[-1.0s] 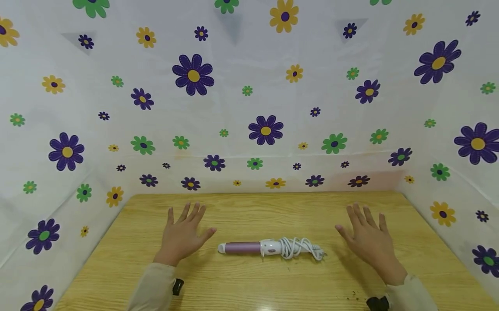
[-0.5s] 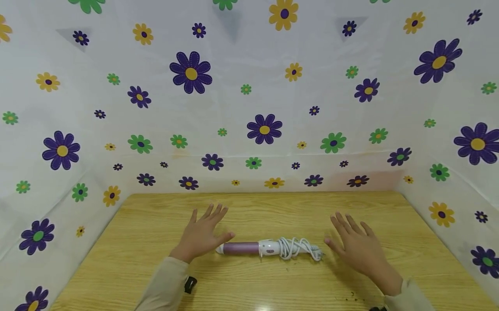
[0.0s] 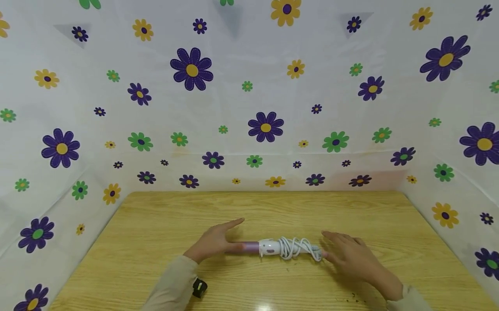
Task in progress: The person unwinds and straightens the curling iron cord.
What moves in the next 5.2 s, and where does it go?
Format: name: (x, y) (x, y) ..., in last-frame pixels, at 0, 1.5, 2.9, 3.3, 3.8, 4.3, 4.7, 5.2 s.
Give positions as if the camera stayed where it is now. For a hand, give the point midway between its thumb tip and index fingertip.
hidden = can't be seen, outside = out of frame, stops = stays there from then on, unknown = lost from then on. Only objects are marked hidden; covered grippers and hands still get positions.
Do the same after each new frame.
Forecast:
pink and white curling iron with cord: (269, 248) (269, 248) (264, 246) (261, 246) (260, 247) (256, 239) (253, 235) (252, 234)
left hand: (247, 230) (251, 246) (244, 246) (242, 245) (240, 246) (236, 241) (232, 239) (231, 237)
right hand: (320, 240) (314, 248) (308, 244) (305, 242) (305, 240) (314, 234) (316, 237) (319, 232)

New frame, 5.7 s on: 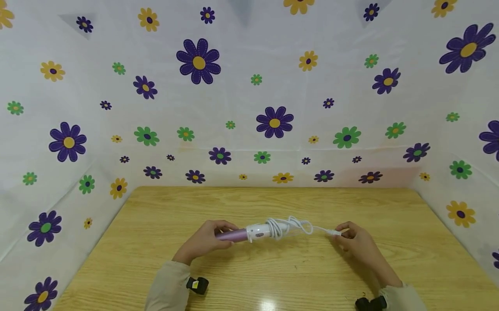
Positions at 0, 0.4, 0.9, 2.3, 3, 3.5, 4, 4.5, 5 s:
pink and white curling iron with cord: (260, 231) (260, 238) (255, 237) (254, 238) (253, 239) (253, 235) (254, 229) (255, 227) (261, 239)
right hand: (331, 231) (333, 217) (354, 229) (315, 231) (288, 238) (293, 239) (301, 236) (304, 231) (317, 219)

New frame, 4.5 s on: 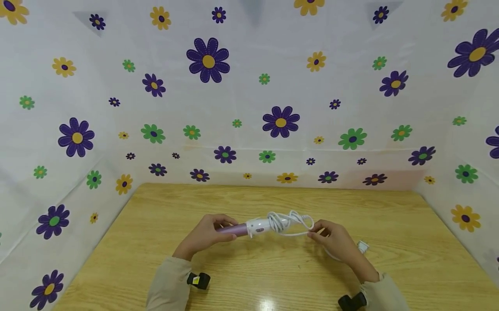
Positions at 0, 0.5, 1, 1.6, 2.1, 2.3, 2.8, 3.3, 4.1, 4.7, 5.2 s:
pink and white curling iron with cord: (260, 226) (265, 238) (258, 232) (254, 227) (254, 227) (254, 228) (255, 228) (253, 226) (255, 230) (250, 226) (249, 226)
left hand: (241, 229) (244, 236) (239, 233) (235, 229) (235, 229) (235, 230) (235, 230) (233, 228) (235, 231) (231, 228) (229, 228)
right hand: (309, 231) (321, 220) (353, 217) (354, 226) (353, 219) (343, 216) (311, 219) (310, 227) (321, 220) (348, 224) (350, 235)

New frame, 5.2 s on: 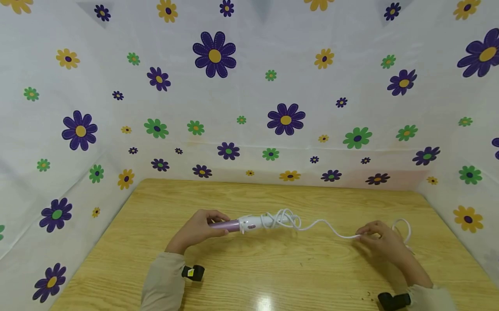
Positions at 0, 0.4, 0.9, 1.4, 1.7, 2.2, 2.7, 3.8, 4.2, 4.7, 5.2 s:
pink and white curling iron with cord: (252, 223) (253, 225) (252, 226) (253, 225) (253, 226) (257, 232) (254, 229) stops
right hand: (353, 234) (353, 237) (341, 224) (315, 227) (314, 232) (315, 220) (333, 216) (344, 223) (329, 225) (306, 236) (302, 241)

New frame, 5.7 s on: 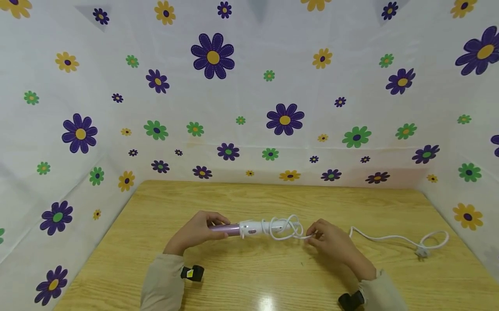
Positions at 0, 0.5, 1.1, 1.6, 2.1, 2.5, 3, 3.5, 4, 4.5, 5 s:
right hand: (306, 236) (312, 223) (338, 225) (343, 234) (339, 234) (321, 237) (300, 255) (311, 257) (318, 241) (317, 230) (308, 224)

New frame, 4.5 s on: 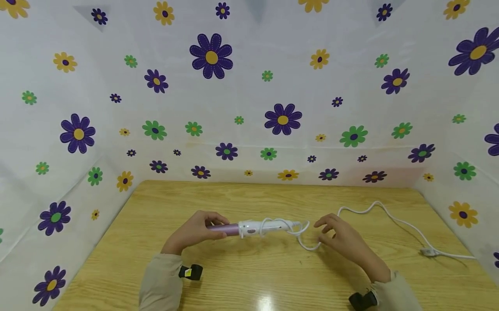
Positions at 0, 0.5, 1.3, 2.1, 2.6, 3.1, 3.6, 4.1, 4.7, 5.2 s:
right hand: (315, 229) (307, 223) (309, 229) (306, 228) (313, 223) (326, 238) (325, 238) (317, 227) (291, 221) (285, 231)

